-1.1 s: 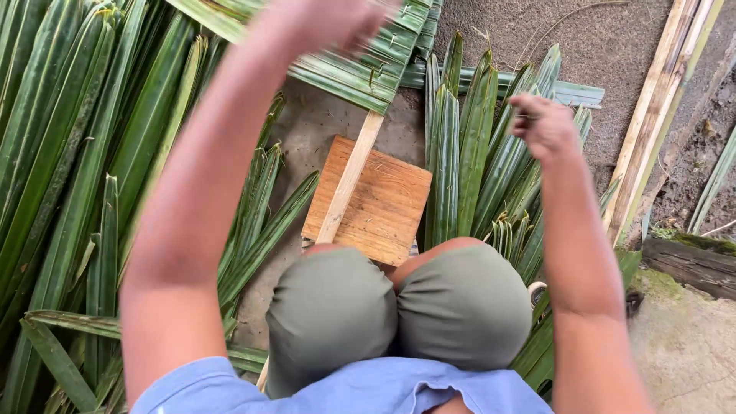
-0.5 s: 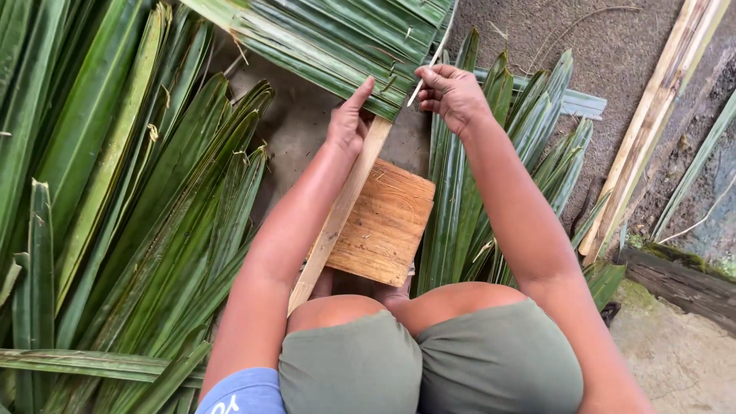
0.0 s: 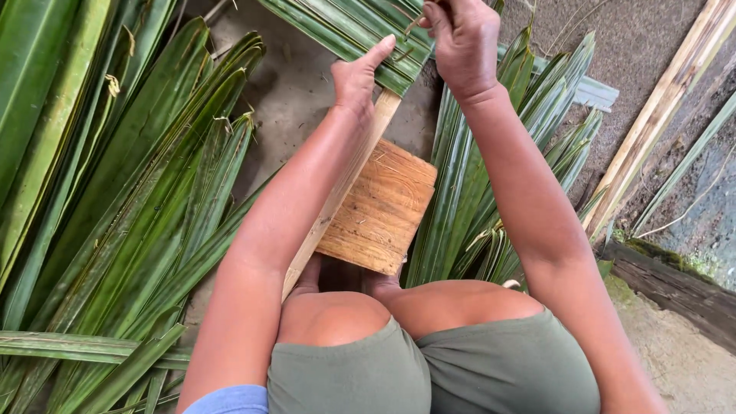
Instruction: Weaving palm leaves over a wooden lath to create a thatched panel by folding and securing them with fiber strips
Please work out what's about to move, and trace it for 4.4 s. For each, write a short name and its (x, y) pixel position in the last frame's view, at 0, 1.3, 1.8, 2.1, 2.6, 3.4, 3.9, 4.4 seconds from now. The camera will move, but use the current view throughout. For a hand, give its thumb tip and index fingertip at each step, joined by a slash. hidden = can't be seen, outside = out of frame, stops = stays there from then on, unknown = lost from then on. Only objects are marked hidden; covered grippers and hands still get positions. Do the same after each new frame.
thin fiber strip: (415, 23) (241, 96) (278, 21) (215, 14) outside (218, 10) (207, 37) (224, 19)
left hand: (395, 36)/(386, 45) (391, 35)/(379, 43) (392, 35)/(381, 33) (391, 36)/(378, 31) (394, 37)/(381, 38) (389, 39)/(376, 33) stops
right hand: outside/(429, 9) (413, 25)/(406, 23) (403, 32)/(411, 35) (418, 72)/(416, 50) (407, 91)/(399, 88) (399, 63)/(397, 67) (403, 75)/(405, 76) (433, 73)/(428, 81)

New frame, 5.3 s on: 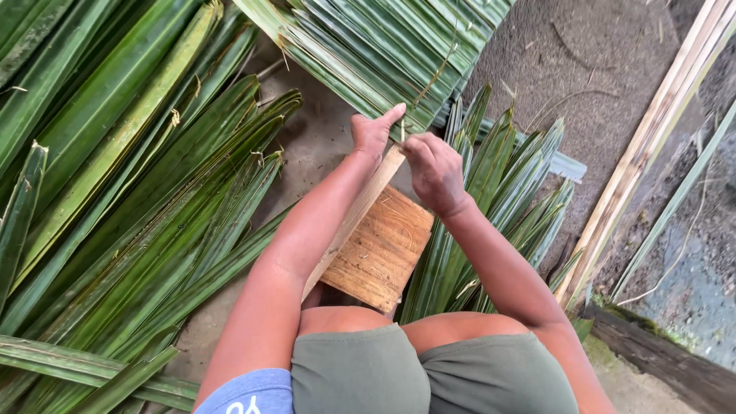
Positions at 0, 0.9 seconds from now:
thin fiber strip: (403, 133) (401, 181)
palm thatch panel on a wooden lath: (385, 52) (395, 29)
left hand: (405, 108)/(386, 108) (391, 86)/(371, 102)
right hand: (402, 147)/(400, 146) outside

